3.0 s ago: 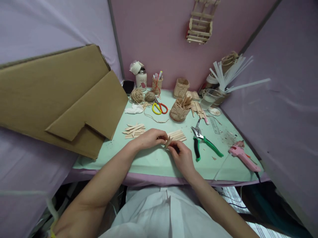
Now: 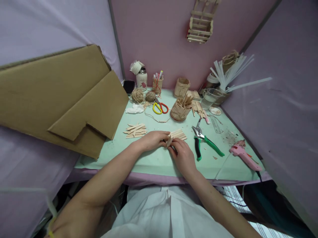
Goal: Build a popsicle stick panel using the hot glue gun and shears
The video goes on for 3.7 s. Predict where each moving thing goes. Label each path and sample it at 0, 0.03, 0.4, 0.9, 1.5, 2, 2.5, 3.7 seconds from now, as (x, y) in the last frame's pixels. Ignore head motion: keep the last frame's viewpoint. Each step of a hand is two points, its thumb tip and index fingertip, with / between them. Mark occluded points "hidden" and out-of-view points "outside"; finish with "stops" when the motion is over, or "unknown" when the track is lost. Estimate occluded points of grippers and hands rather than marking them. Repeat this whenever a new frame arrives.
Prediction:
left hand: (166, 144)/(168, 145) (166, 144)/(168, 145) (166, 144)/(167, 145) (166, 143)/(167, 146) (165, 144)/(167, 147) (166, 144)/(168, 144) (169, 150)/(169, 133) (162, 140)/(161, 138)
right hand: (170, 146)/(168, 145) (170, 146)/(168, 145) (172, 145)/(168, 146) (171, 145)/(168, 146) (170, 145)/(167, 145) (172, 145)/(169, 144) (187, 141)/(184, 132) (174, 144)/(176, 133)

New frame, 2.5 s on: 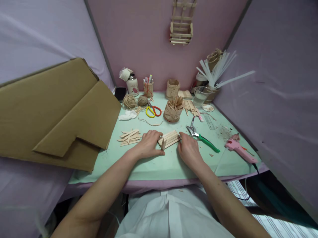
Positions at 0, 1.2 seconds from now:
left hand: (164, 153)/(163, 137) (157, 145)/(156, 143)
right hand: (182, 142)/(179, 133) (169, 147)/(170, 135)

